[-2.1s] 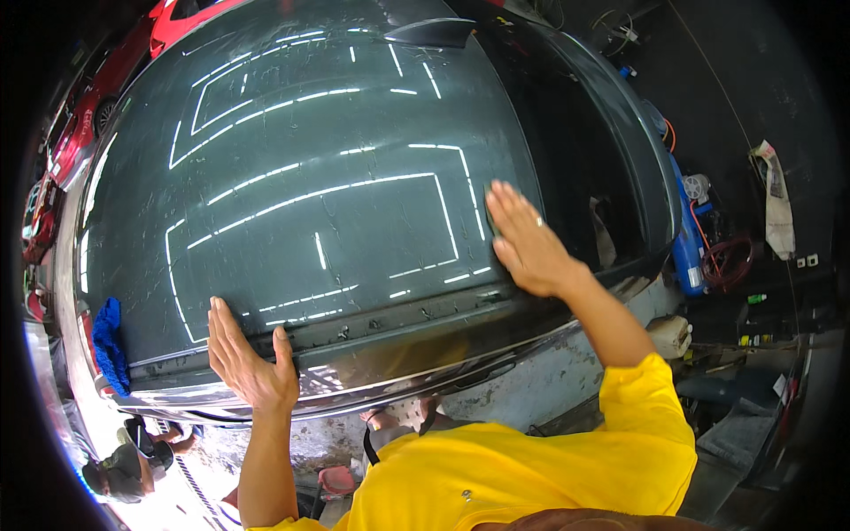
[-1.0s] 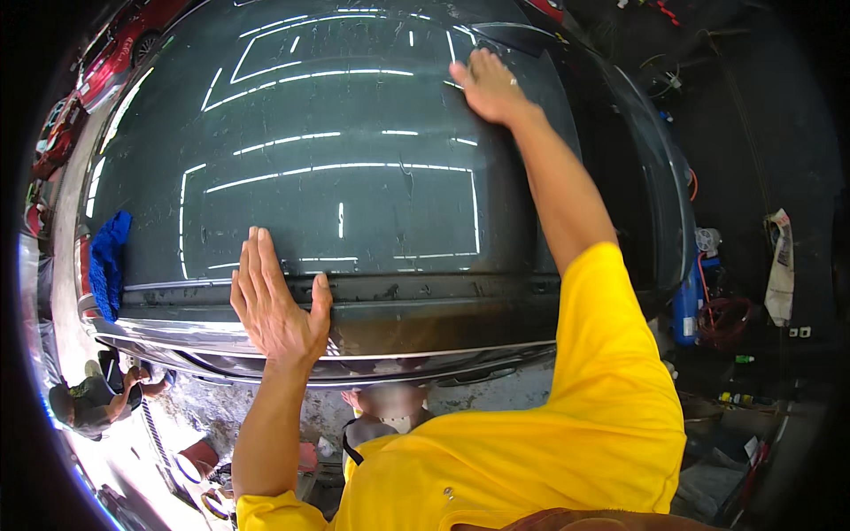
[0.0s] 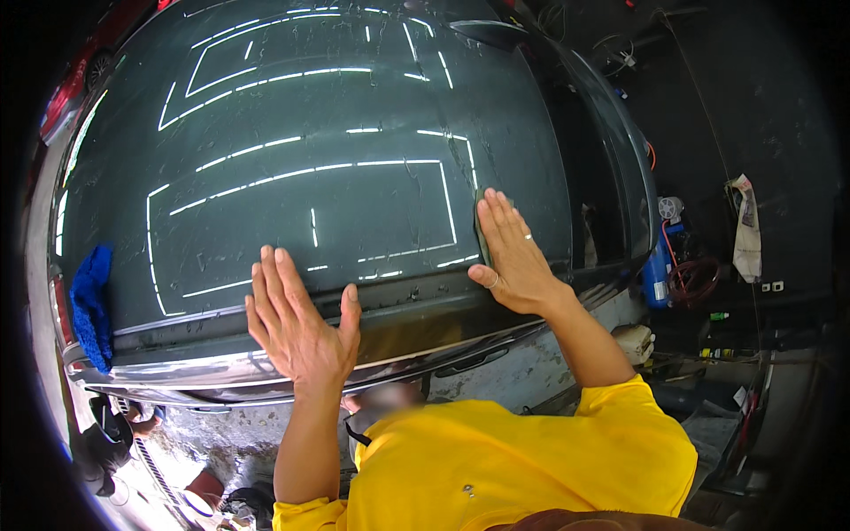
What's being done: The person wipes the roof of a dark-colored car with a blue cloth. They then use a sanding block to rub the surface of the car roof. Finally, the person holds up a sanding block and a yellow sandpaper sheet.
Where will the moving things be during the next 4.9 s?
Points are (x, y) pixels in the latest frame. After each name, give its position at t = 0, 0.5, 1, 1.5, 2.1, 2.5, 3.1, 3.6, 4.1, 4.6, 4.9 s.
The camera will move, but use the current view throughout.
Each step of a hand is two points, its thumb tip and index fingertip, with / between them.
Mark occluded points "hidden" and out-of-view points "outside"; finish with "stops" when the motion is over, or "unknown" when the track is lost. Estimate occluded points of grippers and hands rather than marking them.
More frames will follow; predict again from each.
folded gray-green sandpaper with yellow backing: (483, 226) (476, 108) (506, 67) (528, 115) (519, 75) (520, 79) hidden hidden hidden hidden hidden
left hand: (342, 287)/(278, 248) (331, 289)/(264, 252) (337, 286)/(267, 246) (338, 312)/(260, 271) (338, 326)/(258, 278) (324, 317)/(258, 263) (336, 294)/(263, 246) (326, 274)/(259, 232) (322, 274)/(259, 234) (324, 263)/(268, 226) (316, 256)/(265, 221)
right hand: (466, 267)/(483, 200) (460, 125)/(479, 89) (488, 63)/(509, 54) (517, 135)/(530, 105) (524, 83)/(518, 67) (518, 88)/(520, 73) (535, 176)/(549, 150) (503, 230)/(524, 199) (502, 220)/(532, 203) (504, 233)/(532, 213) (399, 278)/(387, 233)

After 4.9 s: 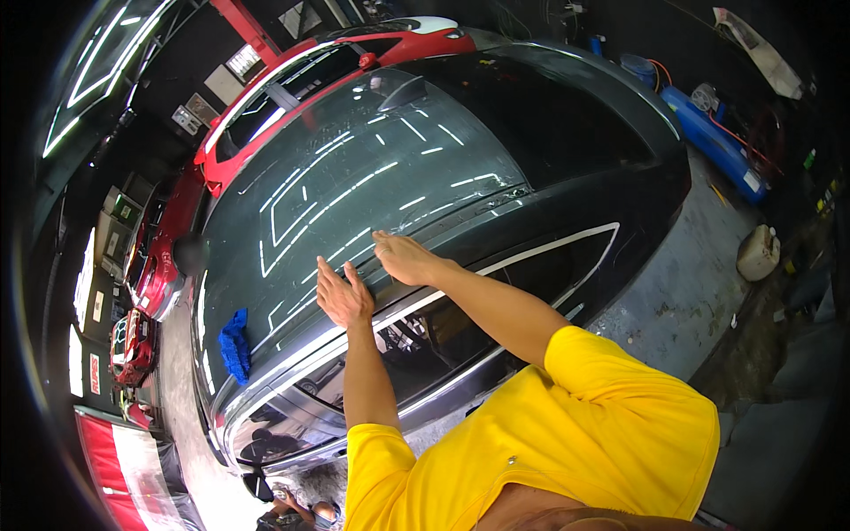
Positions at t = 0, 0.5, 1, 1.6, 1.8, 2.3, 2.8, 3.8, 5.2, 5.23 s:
folded gray-green sandpaper with yellow backing: hidden (496, 262) (464, 320) (419, 359) (414, 357) (410, 364) (392, 379) (395, 378) (421, 380) (422, 376)
left hand: (348, 263)/(318, 257) (344, 264)/(313, 260) (451, 329)/(461, 326) (395, 365)/(407, 362) (389, 371)/(397, 365) (404, 369)/(403, 372) (389, 387)/(388, 361) (371, 387)/(383, 362) (407, 381)/(409, 372) (405, 381)/(407, 374)
right hand: (379, 248)/(378, 235) (526, 238)/(486, 252) (482, 308)/(465, 308) (440, 355)/(435, 353) (433, 355)/(431, 351) (423, 368)/(431, 361) (414, 388)/(416, 382) (420, 375)/(413, 362) (425, 376)/(418, 371) (427, 371)/(420, 366)

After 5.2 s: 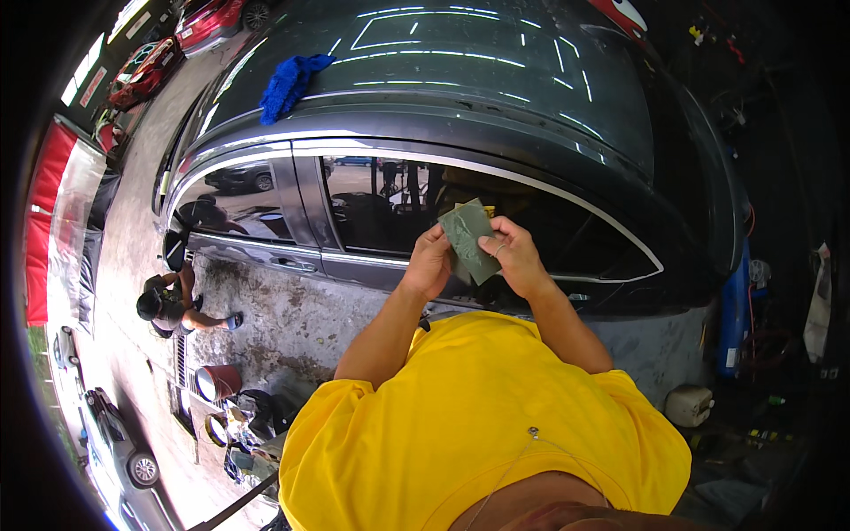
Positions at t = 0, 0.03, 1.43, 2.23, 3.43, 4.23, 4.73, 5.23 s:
folded gray-green sandpaper with yellow backing: (470, 240) (473, 238) (464, 221) (463, 217) (479, 206) (484, 209) (481, 211) (476, 212)
left hand: (454, 231)/(462, 225) (451, 230)/(458, 226) (431, 219)/(457, 212) (438, 225)/(448, 214) (439, 230)/(416, 193) (452, 218)/(450, 200) (451, 220)/(444, 200) (443, 209)/(437, 218)
right hand: (482, 239)/(477, 230) (487, 236)/(482, 227) (462, 266)/(462, 247) (504, 213)/(500, 198) (529, 204)/(520, 189) (516, 211)/(499, 196) (515, 214)/(495, 200) (510, 214)/(490, 201)

